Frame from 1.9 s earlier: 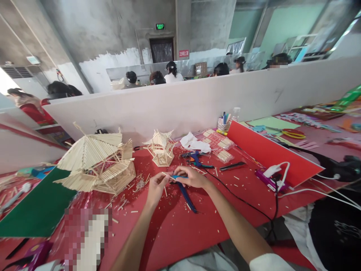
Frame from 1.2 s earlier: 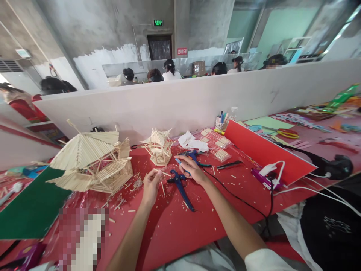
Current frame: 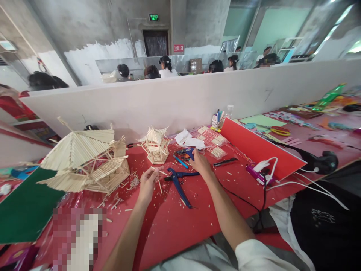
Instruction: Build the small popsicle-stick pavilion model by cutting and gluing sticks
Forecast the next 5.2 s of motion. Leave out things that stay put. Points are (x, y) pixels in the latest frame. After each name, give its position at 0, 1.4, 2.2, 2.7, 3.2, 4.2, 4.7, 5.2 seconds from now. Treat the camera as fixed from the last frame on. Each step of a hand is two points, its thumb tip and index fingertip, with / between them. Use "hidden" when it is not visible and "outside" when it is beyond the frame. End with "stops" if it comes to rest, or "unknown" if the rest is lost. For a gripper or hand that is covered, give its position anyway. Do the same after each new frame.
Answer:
dark blue cutting pliers: (178, 183) (173, 174) (160, 174) (160, 174) (161, 176) (178, 170) (178, 179) (178, 179)
thin wooden stick: (161, 172) (149, 168) (146, 168) (146, 168) (147, 170) (150, 168) (156, 157) (156, 154)
left hand: (159, 170)/(159, 173) (148, 167)/(148, 168) (147, 167)/(148, 167) (147, 168)/(149, 168) (148, 169)/(151, 170) (150, 167)/(151, 169) (157, 156)/(158, 159) (157, 154)/(157, 157)
right hand: (192, 159)/(193, 153) (174, 179)/(176, 175) (164, 174)/(161, 176) (164, 176)/(163, 179) (164, 176)/(164, 181) (176, 173)/(180, 169) (176, 180)/(178, 172) (175, 180)/(177, 170)

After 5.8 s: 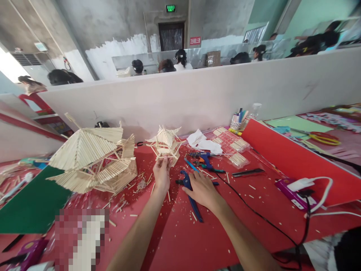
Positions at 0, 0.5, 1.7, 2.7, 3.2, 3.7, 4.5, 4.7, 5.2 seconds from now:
blue hot glue gun: (204, 157) (204, 157) (204, 157) (204, 157) (203, 156) (205, 147) (201, 161) (188, 166) (177, 169)
thin wooden stick: (165, 156) (164, 156) (164, 157) (164, 156) (163, 157) (162, 160) (162, 169) (157, 170) (156, 170)
left hand: (167, 157)/(166, 160) (167, 157)/(166, 159) (167, 158)/(166, 159) (167, 157)/(167, 159) (167, 158)/(166, 159) (166, 159)/(166, 161) (163, 169)/(164, 171) (157, 171)/(158, 172) (158, 169)/(158, 171)
right hand: (185, 187)/(188, 177) (185, 186)/(189, 176) (185, 186)/(189, 176) (191, 170)/(192, 167) (204, 160)/(208, 159) (211, 156)/(211, 151) (191, 168)/(188, 166) (180, 170)/(178, 172) (171, 171)/(172, 173)

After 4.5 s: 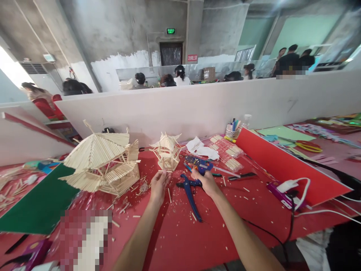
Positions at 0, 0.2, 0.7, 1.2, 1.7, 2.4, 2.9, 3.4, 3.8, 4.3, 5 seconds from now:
blue hot glue gun: (200, 165) (188, 169) (178, 171) (178, 169) (178, 168) (178, 169) (177, 168) (179, 171) (180, 174) stops
right hand: (192, 170)/(189, 169) (182, 171)/(180, 174) (173, 172)/(173, 175) (173, 171)/(173, 173) (175, 171)/(176, 175) stops

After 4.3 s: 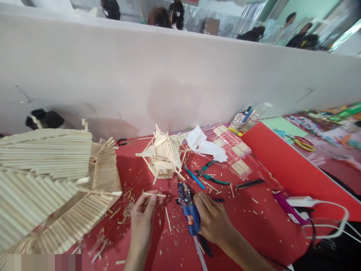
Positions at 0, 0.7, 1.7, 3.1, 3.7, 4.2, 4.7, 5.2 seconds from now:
blue hot glue gun: (189, 207) (191, 209) (230, 171) (212, 157) (211, 159) (210, 160) stops
thin wooden stick: (154, 194) (154, 194) (170, 183) (168, 178) stops
left hand: (154, 196)/(156, 196) (154, 195)/(155, 195) (173, 183)/(174, 185) (170, 177)/(169, 178) (170, 177)/(169, 177) (170, 176)/(169, 177) (176, 184)/(174, 182) (185, 212)/(186, 209)
right hand: (195, 210)/(191, 206) (196, 209)/(194, 210) (222, 182)/(220, 184) (214, 168)/(220, 170) (214, 168)/(219, 172) (213, 169)/(217, 172) (211, 170)/(215, 173) (213, 191)/(215, 193)

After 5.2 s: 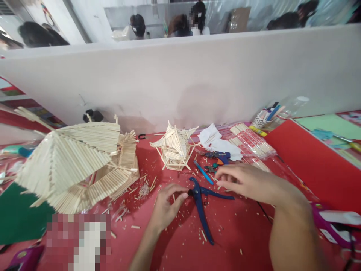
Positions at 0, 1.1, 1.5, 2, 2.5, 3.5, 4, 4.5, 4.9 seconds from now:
left hand: (187, 194)/(189, 193) (173, 191)/(173, 180) (169, 203)/(169, 200) (182, 203)/(180, 199) (172, 193)/(172, 190) (147, 189)/(148, 185) (142, 192)/(150, 183) (153, 185)/(155, 181) (162, 176)/(162, 166)
right hand: (216, 181)/(219, 184) (180, 208)/(181, 212) (186, 202)/(187, 203) (178, 205)/(181, 204) (182, 211)/(179, 205) (208, 177)/(199, 172) (199, 180)/(192, 181) (194, 179)/(188, 177) (185, 182)/(177, 173)

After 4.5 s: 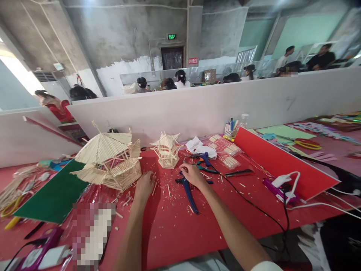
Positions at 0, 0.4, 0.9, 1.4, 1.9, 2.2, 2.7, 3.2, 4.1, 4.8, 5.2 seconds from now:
left hand: (153, 177)/(155, 176) (160, 171)/(160, 165) (163, 160)/(164, 153) (159, 163)/(161, 161) (160, 167)/(161, 164) (159, 168)/(161, 165) (161, 168)/(161, 165) (161, 168)/(161, 167) (158, 166)/(158, 163) stops
right hand: (182, 169)/(179, 169) (176, 172)/(170, 166) (173, 171)/(169, 163) (176, 169)/(172, 163) (176, 167)/(172, 162) (177, 168)/(172, 161) (179, 168)/(173, 160) (180, 168)/(173, 160) (179, 168)/(174, 168) (222, 156)/(221, 152) (223, 155)/(223, 155)

